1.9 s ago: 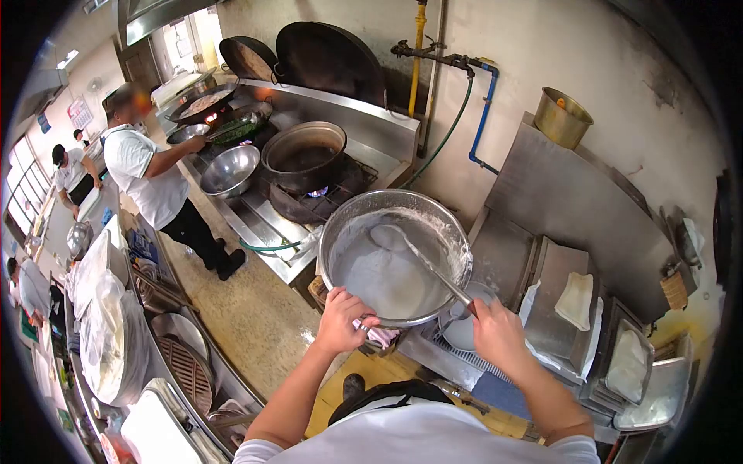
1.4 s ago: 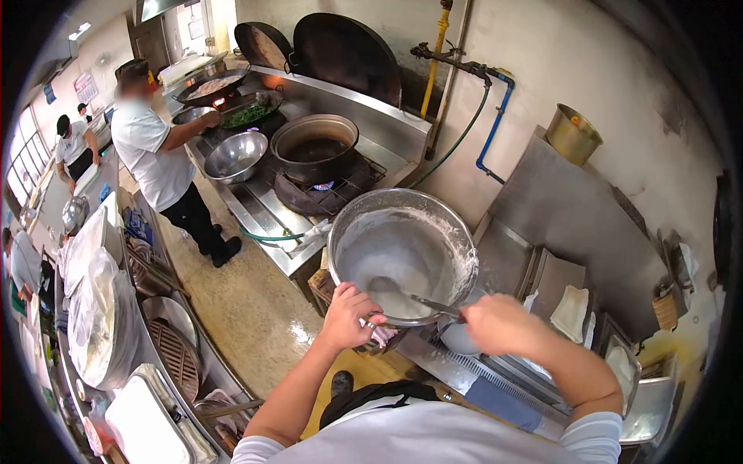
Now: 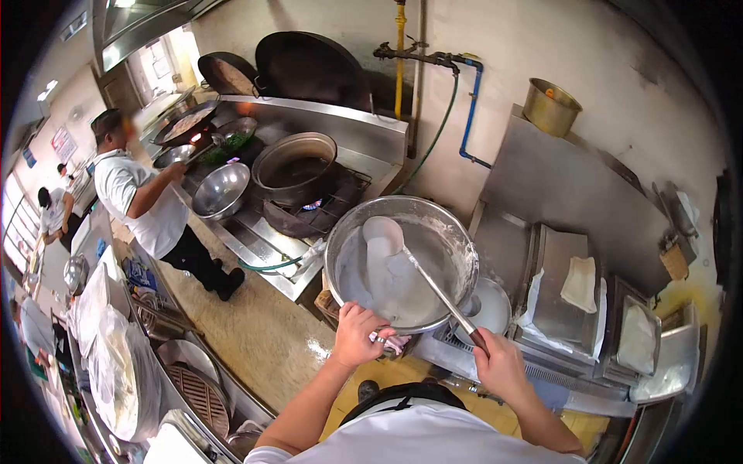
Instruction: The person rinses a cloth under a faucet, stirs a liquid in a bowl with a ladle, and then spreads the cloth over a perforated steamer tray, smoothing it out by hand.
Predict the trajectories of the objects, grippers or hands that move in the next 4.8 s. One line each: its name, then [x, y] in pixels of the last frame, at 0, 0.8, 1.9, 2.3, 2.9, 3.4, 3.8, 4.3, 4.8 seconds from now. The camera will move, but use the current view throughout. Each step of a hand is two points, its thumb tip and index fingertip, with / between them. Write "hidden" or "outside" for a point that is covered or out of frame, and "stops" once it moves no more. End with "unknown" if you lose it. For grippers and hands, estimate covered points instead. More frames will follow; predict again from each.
long metal ladle with wooden handle: [423, 273] [440, 314] hidden hidden hidden hidden hidden hidden hidden
wet cream steaming cloth: [636, 338] [636, 338] [636, 338] [636, 338] [637, 337] [639, 337] [651, 335] [660, 334] [660, 326]
left hand: [392, 332]/[386, 326] [389, 331]/[385, 325] [607, 429]/[613, 422] [636, 359]/[634, 353] [616, 357]/[619, 351] [627, 354]/[627, 350] [651, 342]/[651, 335] [670, 321]/[667, 324] [685, 303]/[689, 299]
right hand: [477, 352]/[481, 331] [472, 346]/[492, 316] [609, 438]/[612, 431] [632, 392]/[628, 397] [640, 355]/[637, 355] [643, 355]/[642, 350] [659, 338]/[660, 330] [673, 327]/[675, 324] [657, 344]/[655, 341]

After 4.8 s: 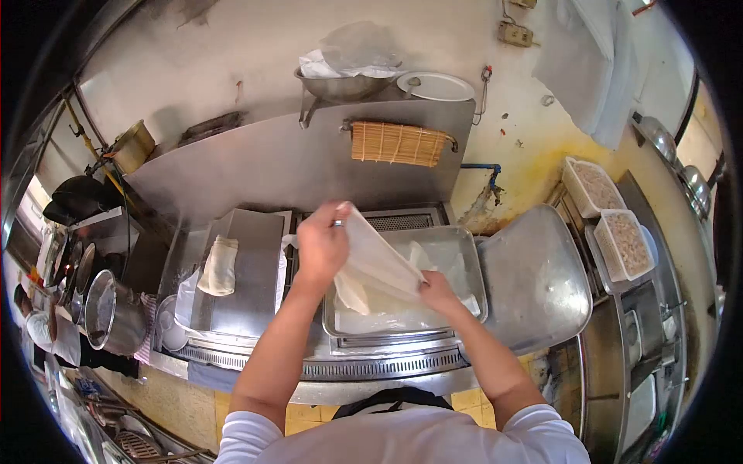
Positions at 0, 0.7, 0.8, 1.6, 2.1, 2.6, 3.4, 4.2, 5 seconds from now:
wet cream steaming cloth: [374, 264] [391, 293] [391, 301] [395, 300] [393, 297] [390, 303] [397, 303] [373, 295] [392, 298]
left hand: [340, 218]/[346, 205] [360, 269]/[368, 257] [382, 272]/[391, 258] [386, 274]/[389, 269] [365, 279]/[378, 267] [362, 283]/[376, 269] [388, 287]/[390, 280] [307, 266]/[314, 247] [316, 276]/[305, 271]
right hand: [419, 285]/[416, 281] [418, 279]/[412, 269] [386, 289]/[380, 279] [400, 275]/[396, 275] [405, 281]/[397, 270] [395, 278]/[392, 271] [405, 279]/[397, 276] [434, 294]/[433, 288] [458, 265]/[458, 265]

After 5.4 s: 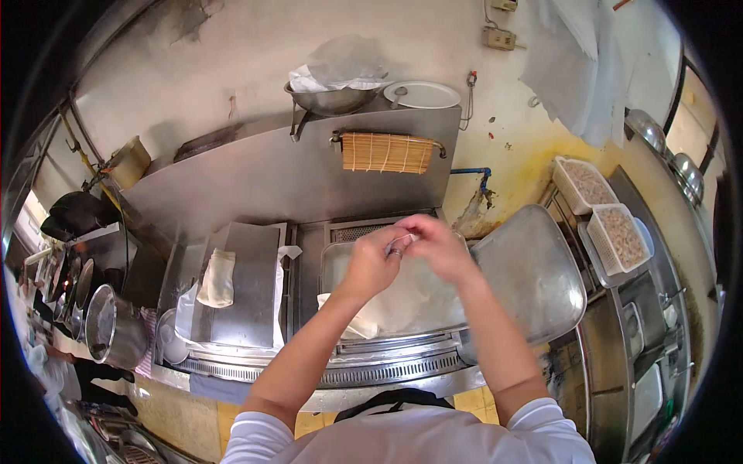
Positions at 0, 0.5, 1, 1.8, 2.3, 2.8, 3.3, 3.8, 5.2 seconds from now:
wet cream steaming cloth: [389, 299] [363, 317] [371, 310] [375, 305] [366, 300] [386, 321] [377, 309] [370, 311] [371, 302]
left hand: [407, 240]/[407, 233] [317, 282]/[316, 277] [320, 289]/[321, 281] [323, 276]/[328, 266] [321, 277]/[331, 261] [369, 318]/[364, 320] [318, 280]/[323, 271] [307, 288]/[309, 280] [390, 253]/[395, 237]
right hand: [407, 238]/[397, 233] [432, 299]/[433, 297] [420, 301]/[422, 299] [430, 298]/[429, 299] [410, 302]/[407, 299] [422, 312]/[422, 312] [435, 303]/[433, 300] [431, 308]/[429, 304] [396, 234]/[386, 225]

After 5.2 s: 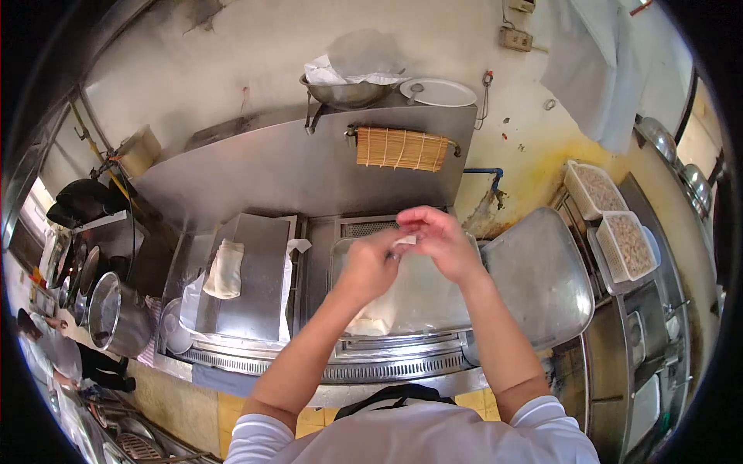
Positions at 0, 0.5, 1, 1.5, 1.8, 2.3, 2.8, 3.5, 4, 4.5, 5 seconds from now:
wet cream steaming cloth: [383, 299] [377, 280] [385, 281] [381, 300] [396, 311] [375, 294] [373, 299] [389, 313] [390, 317] [382, 310] [394, 311]
left hand: [404, 250]/[410, 234] [336, 220]/[342, 201] [333, 244]/[343, 224] [326, 280]/[326, 276] [370, 322]/[368, 320] [313, 259]/[321, 242] [307, 276]/[315, 260] [369, 295]/[379, 285] [357, 300]/[370, 289] [359, 295]/[368, 283] [388, 268]/[390, 266]
right hand: [412, 232]/[402, 222] [435, 292]/[429, 286] [433, 289]/[429, 283] [437, 298]/[435, 295] [432, 310]/[434, 309] [446, 295]/[443, 291] [437, 297]/[432, 291] [388, 298]/[380, 289] [386, 307]/[379, 299] [388, 308]/[384, 305] [388, 277]/[387, 281]

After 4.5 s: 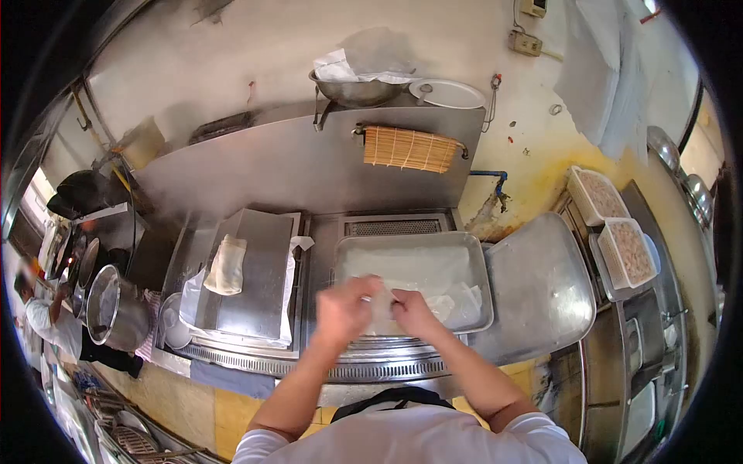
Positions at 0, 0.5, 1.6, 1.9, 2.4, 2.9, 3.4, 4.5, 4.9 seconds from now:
wet cream steaming cloth: [385, 311] [397, 312] [404, 278] [411, 278] [401, 278] [402, 285] stops
left hand: [365, 295]/[375, 283] [395, 269]/[396, 267] [251, 247]/[253, 253] [334, 233]/[334, 226] [356, 327]/[358, 318] [365, 353]/[363, 341] [327, 404]/[319, 397] [193, 371]/[191, 362] [185, 351]/[185, 344]
right hand: [393, 308]/[388, 306] [395, 278]/[393, 282] [562, 248]/[557, 252] [491, 222]/[486, 221] [451, 326]/[447, 319] [403, 353]/[402, 341] [335, 390]/[341, 384] [215, 297]/[223, 291] [215, 256]/[226, 254]

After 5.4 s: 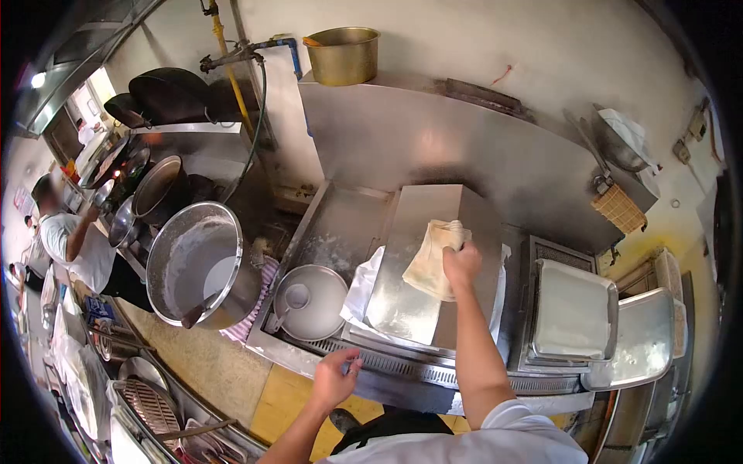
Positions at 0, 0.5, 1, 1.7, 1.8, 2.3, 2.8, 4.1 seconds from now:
peaked steel steamer lid: [439, 266] [443, 244] [281, 266] outside outside outside outside hidden
folded beige towel: [435, 259] [444, 256] [284, 335] outside outside outside outside hidden
left hand: [361, 362]/[357, 352] [339, 369]/[336, 359] [231, 425]/[225, 420] unknown
right hand: [449, 249]/[459, 248] [460, 254]/[470, 254] [289, 350]/[302, 349] outside outside outside outside outside/[371, 458]

